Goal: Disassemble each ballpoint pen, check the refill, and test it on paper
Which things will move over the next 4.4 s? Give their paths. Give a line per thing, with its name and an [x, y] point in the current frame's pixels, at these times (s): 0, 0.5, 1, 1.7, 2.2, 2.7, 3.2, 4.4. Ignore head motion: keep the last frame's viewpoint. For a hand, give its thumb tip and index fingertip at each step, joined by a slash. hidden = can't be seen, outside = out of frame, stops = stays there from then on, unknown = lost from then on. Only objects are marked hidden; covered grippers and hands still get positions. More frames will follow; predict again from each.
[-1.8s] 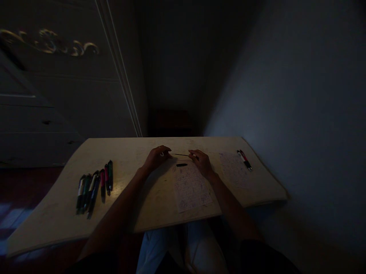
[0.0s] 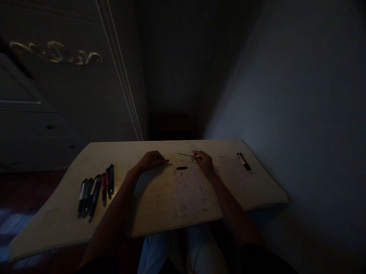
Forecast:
purple pen barrel: [165, 161] [166, 151] [168, 154] [170, 157] [173, 160] stops
left hand: [167, 161]/[165, 161] [167, 153]/[164, 153] [170, 157]/[167, 154] [173, 158]/[171, 157] [175, 161]/[174, 160] [176, 161]/[177, 159] stops

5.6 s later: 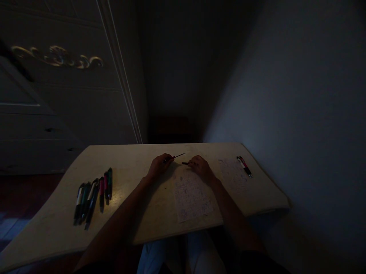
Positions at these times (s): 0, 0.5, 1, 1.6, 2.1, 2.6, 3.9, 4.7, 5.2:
purple pen barrel: [170, 158] [170, 160] [170, 160] [171, 160] [177, 164] [176, 163] [175, 160] [174, 159] [177, 160]
black pen grip section: [187, 164] [192, 158] [192, 159] [192, 160] [186, 165] [185, 164] [187, 161] stops
left hand: [173, 160]/[173, 159] [171, 161]/[172, 160] [172, 161]/[173, 161] [172, 161]/[173, 161] [176, 166]/[178, 165] [177, 167]/[179, 161] [171, 156]/[170, 163] [175, 162]/[171, 152] [174, 161]/[173, 161]

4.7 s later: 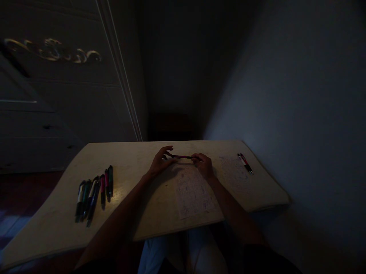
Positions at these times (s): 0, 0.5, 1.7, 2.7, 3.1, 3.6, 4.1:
left hand: [176, 159]/[172, 149] [175, 158]/[173, 158] [173, 153]/[171, 161] [177, 158]/[174, 158] [176, 157]/[173, 155] [172, 154]/[168, 151] [170, 154]/[168, 152]

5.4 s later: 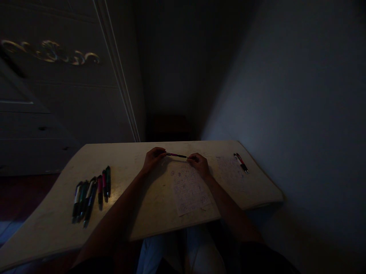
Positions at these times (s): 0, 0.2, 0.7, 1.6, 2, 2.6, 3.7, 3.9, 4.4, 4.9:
left hand: [168, 154]/[165, 152] [167, 153]/[164, 152] [169, 154]/[166, 153] [167, 151]/[167, 155] [170, 155]/[167, 148] [171, 158]/[169, 148] [173, 160]/[172, 153] [172, 156]/[170, 151] [172, 157]/[170, 150] [172, 155]/[172, 156]

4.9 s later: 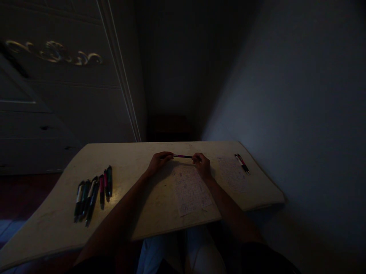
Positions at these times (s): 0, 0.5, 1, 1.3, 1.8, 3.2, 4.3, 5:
purple pen barrel: [177, 155] [174, 153] [150, 155] [148, 155] [149, 155] [157, 158] [171, 161] [192, 162]
black pen grip section: [188, 157] [184, 155] [158, 166] [159, 166] [159, 166] [166, 167] [177, 169] [181, 162]
small pen tip cone: hidden hidden [162, 171] [163, 172] [165, 172] [172, 171] hidden [176, 161]
left hand: [174, 156]/[173, 156] [168, 150]/[169, 153] [147, 145]/[148, 148] [144, 147]/[147, 149] [145, 147]/[147, 149] [152, 148]/[153, 152] [173, 162]/[168, 159] [167, 163]/[166, 159]
right hand: [193, 157]/[193, 158] [192, 156]/[191, 157] [194, 155]/[192, 155] [195, 155]/[192, 155] [194, 155]/[190, 157] [193, 157]/[189, 161] [174, 171]/[174, 171] [183, 162]/[184, 162]

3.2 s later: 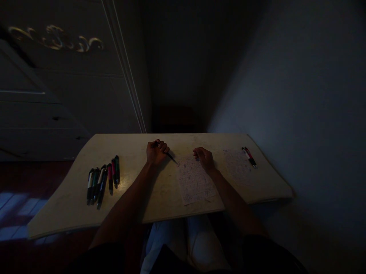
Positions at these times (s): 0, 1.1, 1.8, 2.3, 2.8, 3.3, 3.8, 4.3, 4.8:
purple pen barrel: [161, 148] [175, 152] [197, 153] stops
black pen grip section: [171, 158] [182, 160] [186, 153] stops
small pen tip cone: [176, 162] hidden [181, 153] [181, 155] [180, 156] [181, 154] stops
left hand: [156, 139]/[158, 143] [177, 153]/[173, 150] [172, 154]/[171, 150] [174, 154]/[174, 154] [172, 155]/[169, 158] [173, 155]/[168, 160] [174, 152]/[168, 157] [173, 151]/[168, 156] [175, 154]/[168, 156]
right hand: [198, 149]/[194, 153] [179, 162]/[178, 162] [187, 154]/[188, 154] [185, 156]/[183, 154] [184, 155]/[183, 156] [186, 154]/[184, 155] stops

